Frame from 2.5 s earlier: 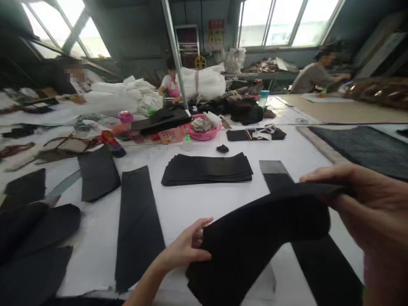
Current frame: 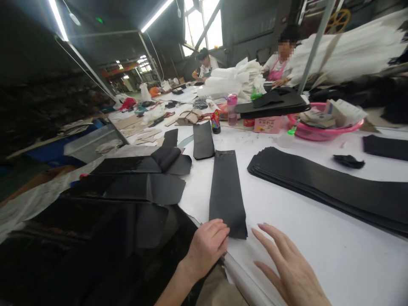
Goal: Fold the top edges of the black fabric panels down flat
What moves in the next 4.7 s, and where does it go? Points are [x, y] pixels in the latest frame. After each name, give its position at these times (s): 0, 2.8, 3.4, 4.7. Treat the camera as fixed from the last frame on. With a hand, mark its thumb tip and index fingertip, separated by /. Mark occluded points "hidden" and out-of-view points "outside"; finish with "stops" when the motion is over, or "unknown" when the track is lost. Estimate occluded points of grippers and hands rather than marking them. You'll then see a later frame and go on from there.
tapered black fabric panel: [227, 191] outside [318, 297] [318, 297]
left hand: [225, 237]/[233, 232] outside [298, 290]/[311, 273] [302, 287]/[314, 276]
right hand: [262, 252]/[253, 232] outside [319, 282]/[327, 288] unknown

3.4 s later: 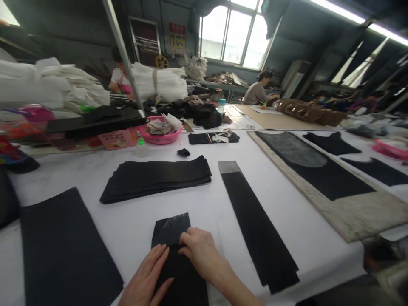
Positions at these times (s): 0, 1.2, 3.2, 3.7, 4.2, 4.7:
tapered black fabric panel: [178, 265] [172, 267] [173, 215] stops
long black panel with gray edge: [252, 221] [250, 215] [244, 242] [228, 250] [184, 261] [178, 257]
left hand: [169, 277]/[171, 252] [167, 274]/[175, 252] [238, 299]/[253, 288] unknown
right hand: [179, 252]/[183, 250] [291, 263]/[283, 261] [244, 185]/[238, 186] [225, 212]/[222, 210] [199, 225]/[194, 220] [192, 220]/[197, 231]

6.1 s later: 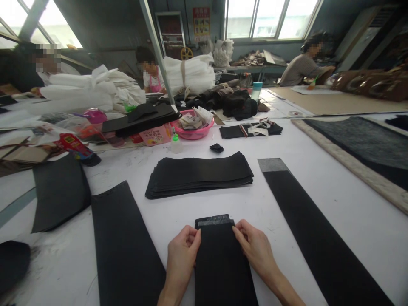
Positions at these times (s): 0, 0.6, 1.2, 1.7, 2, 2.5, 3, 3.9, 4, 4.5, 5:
left hand: [202, 228]/[200, 240] [195, 232]/[195, 237] [192, 234]/[193, 241] stops

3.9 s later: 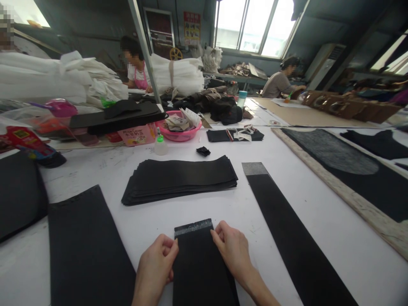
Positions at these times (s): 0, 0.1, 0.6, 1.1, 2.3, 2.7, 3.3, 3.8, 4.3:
tapered black fabric panel: [193, 224] [193, 224] [193, 224] [193, 224] [193, 224] [193, 224] [193, 224] [193, 224] [204, 282]
long black panel with gray edge: [201, 270] [201, 270] [202, 271] [203, 276] [203, 276] [204, 276] [204, 278] [205, 282] [206, 288]
left hand: [179, 239]/[175, 250] [179, 238]/[175, 250] [178, 239]/[175, 251] [176, 240]/[175, 250] [176, 240]/[175, 250] [176, 240]/[175, 249] [176, 241]/[174, 246] [181, 246]/[191, 234] [183, 243]/[191, 234]
right hand: [216, 230]/[218, 237] [216, 230]/[218, 237] [216, 229]/[218, 237] [215, 228]/[219, 237] [216, 227]/[218, 236] [216, 228]/[219, 236] [216, 227]/[218, 235] [217, 226]/[219, 233] [199, 225]/[195, 221]

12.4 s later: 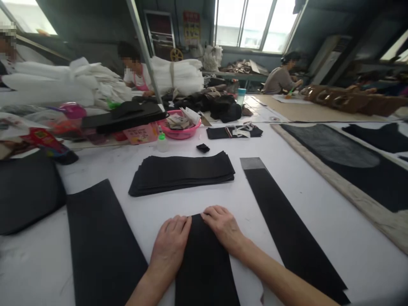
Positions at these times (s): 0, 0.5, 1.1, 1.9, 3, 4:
tapered black fabric panel: [204, 265] [202, 253] [203, 255] [202, 257] outside outside
long black panel with gray edge: [204, 265] [202, 254] [203, 257] [202, 259] outside outside
left hand: [180, 231]/[190, 218] [175, 231]/[180, 220] [171, 231]/[180, 217] [171, 231]/[178, 221] [195, 279]/[205, 273] outside
right hand: [206, 221]/[200, 217] [213, 219]/[205, 216] [209, 220]/[203, 211] [215, 213]/[215, 215] [229, 245]/[224, 251] [251, 287]/[244, 280]

